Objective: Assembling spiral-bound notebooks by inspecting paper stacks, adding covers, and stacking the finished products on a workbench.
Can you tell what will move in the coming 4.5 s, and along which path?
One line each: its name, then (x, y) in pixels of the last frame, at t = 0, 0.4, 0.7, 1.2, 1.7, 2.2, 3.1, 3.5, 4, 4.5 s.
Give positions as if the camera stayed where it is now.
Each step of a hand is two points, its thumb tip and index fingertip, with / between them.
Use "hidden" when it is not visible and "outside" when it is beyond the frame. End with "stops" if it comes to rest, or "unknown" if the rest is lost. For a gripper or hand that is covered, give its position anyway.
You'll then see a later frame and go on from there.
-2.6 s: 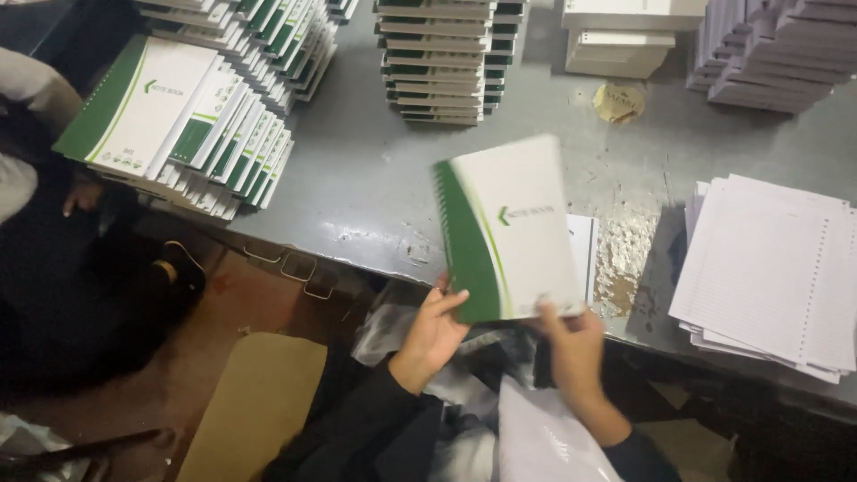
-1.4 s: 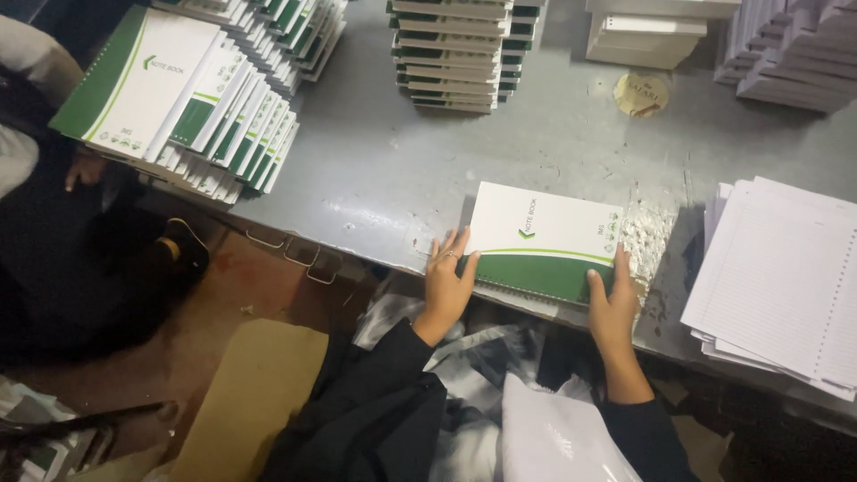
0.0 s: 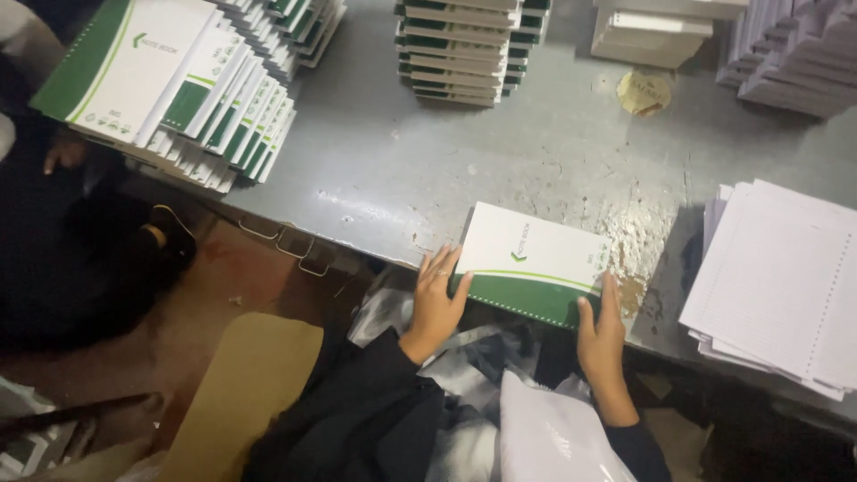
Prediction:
green and white notebook: (532, 264) (525, 292) (528, 296) (523, 301) (487, 274) (445, 223) (143, 36) (151, 42) stops
left hand: (472, 274)/(460, 248) (461, 299)/(454, 272) (437, 284)/(444, 290) (461, 297)/(463, 296) (402, 284)/(405, 265) (352, 240)/(358, 228) (159, 172)/(103, 135) (153, 168)/(99, 134) (164, 169)/(107, 137) (170, 172)/(110, 137)
right hand: (582, 300)/(607, 271) (577, 333)/(603, 304) (608, 345)/(603, 342) (582, 343)/(585, 336) (545, 314)/(554, 283) (506, 263)/(526, 234) (200, 64)/(228, 61) (202, 75)/(246, 68) (204, 65)/(238, 78) (213, 108)/(234, 93)

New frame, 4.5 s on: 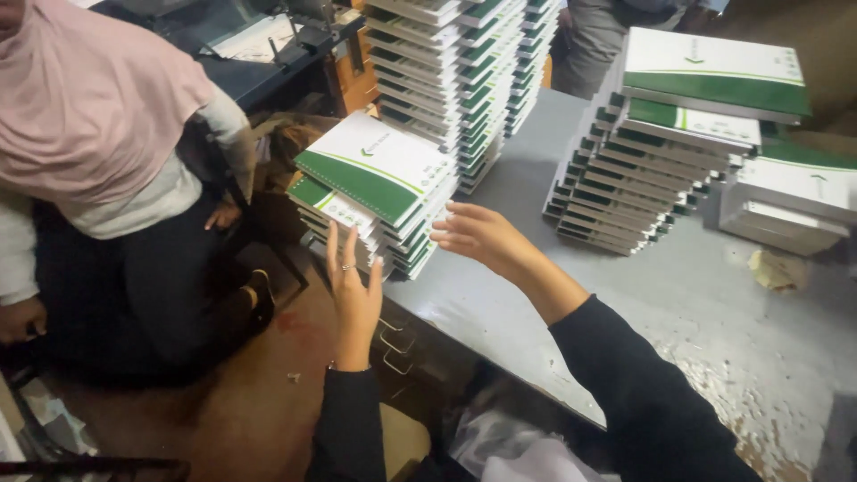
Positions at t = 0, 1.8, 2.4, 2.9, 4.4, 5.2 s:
green and white front cover: (714, 72) hidden (674, 290) (670, 408) (750, 413) (572, 366)
left hand: (379, 258)/(356, 225) (450, 264)/(462, 258) (534, 320)/(575, 327) (612, 389)/(608, 369) (706, 479)/(692, 406) (545, 362)/(528, 333)

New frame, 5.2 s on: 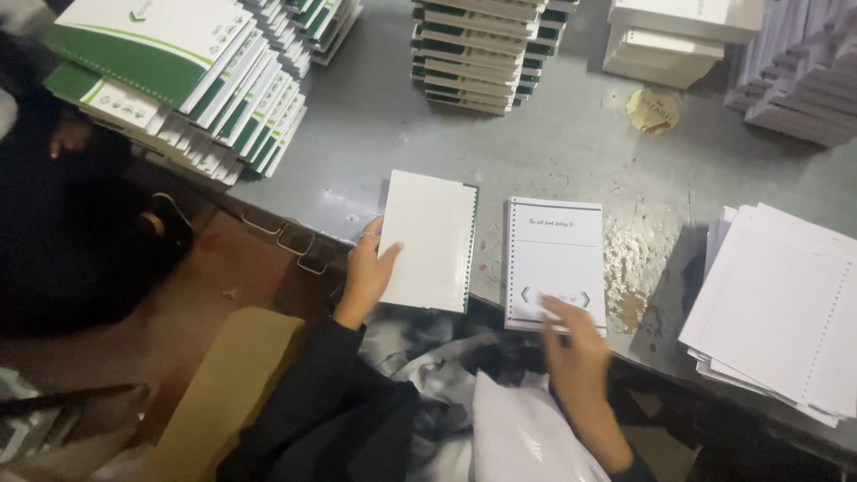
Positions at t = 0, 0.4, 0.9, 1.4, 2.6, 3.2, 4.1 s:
block of punched lined pages: (554, 264) (554, 264) (559, 261) (551, 290) (506, 281) (540, 249) (647, 304)
white punched back cover: hidden hidden hidden hidden (579, 295) (541, 272) (541, 272)
left hand: (399, 242)/(384, 216) (491, 274)/(484, 243) (503, 283)/(495, 262) (487, 322)/(487, 307) (465, 291)/(463, 271) (489, 271)/(493, 253) (490, 281)/(512, 281)
right hand: (541, 318)/(542, 303) (638, 337)/(638, 316) (602, 341)/(624, 309) (609, 359)/(603, 352) (598, 339)/(609, 333) (606, 332)/(590, 295) (648, 346)/(661, 330)

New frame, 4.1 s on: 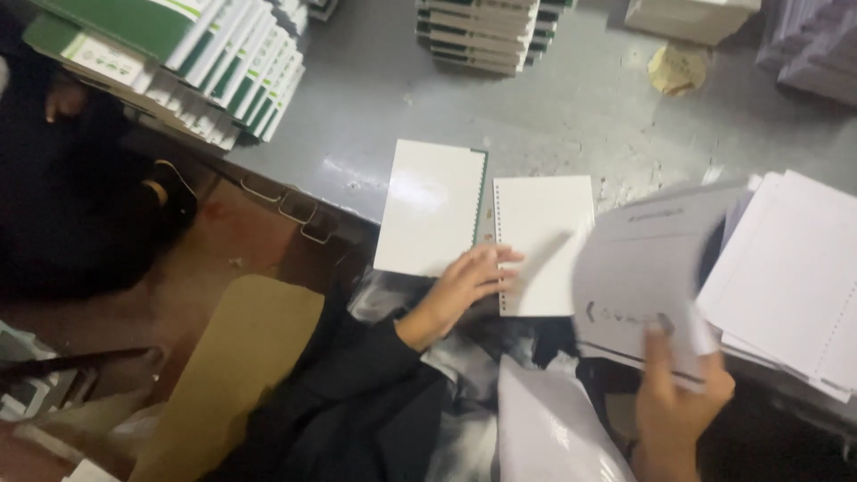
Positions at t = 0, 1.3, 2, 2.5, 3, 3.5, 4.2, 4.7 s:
block of punched lined pages: (653, 281) (598, 255) (589, 255) (587, 257) (588, 261) (584, 266) (587, 265) (574, 237)
left hand: (492, 256)/(515, 256) (553, 252)/(554, 251) (554, 266)/(560, 247) (554, 269)/(566, 246) (560, 277)/(574, 227) (549, 271)/(549, 250) (551, 268)/(551, 253) (554, 256)/(534, 267)
right hand: (653, 325)/(667, 308) (616, 282)/(627, 272) (613, 280)/(615, 266) (590, 286)/(601, 271) (588, 286)/(602, 274) (574, 286)/(583, 269) (586, 276)/(604, 262) (587, 287)/(601, 281)

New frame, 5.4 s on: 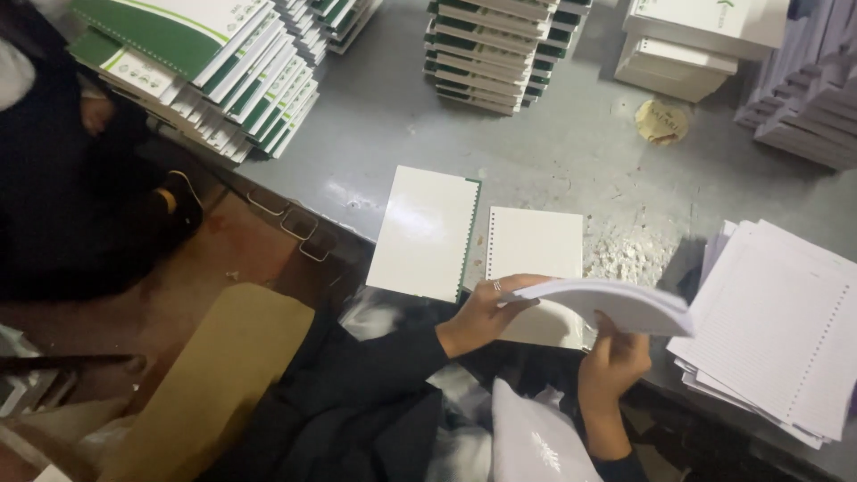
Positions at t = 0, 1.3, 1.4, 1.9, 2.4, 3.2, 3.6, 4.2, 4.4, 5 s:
block of punched lined pages: (603, 304) (565, 279) (569, 281) (539, 278) (541, 290) (536, 288) stops
left hand: (531, 301)/(548, 279) (519, 288)/(523, 279) (520, 284)/(524, 273) (516, 276)/(518, 267) (517, 268)/(516, 243) (560, 277)/(558, 284) (565, 285)/(563, 287) (564, 281)/(566, 280) (559, 276)/(569, 257) (565, 287)/(567, 281)
right hand: (605, 321)/(618, 309) (573, 310)/(581, 308) (572, 310)/(583, 301) (563, 314)/(567, 298) (558, 316)/(562, 296) (576, 299)/(582, 274) (564, 306)/(587, 280) (560, 303)/(586, 275) stops

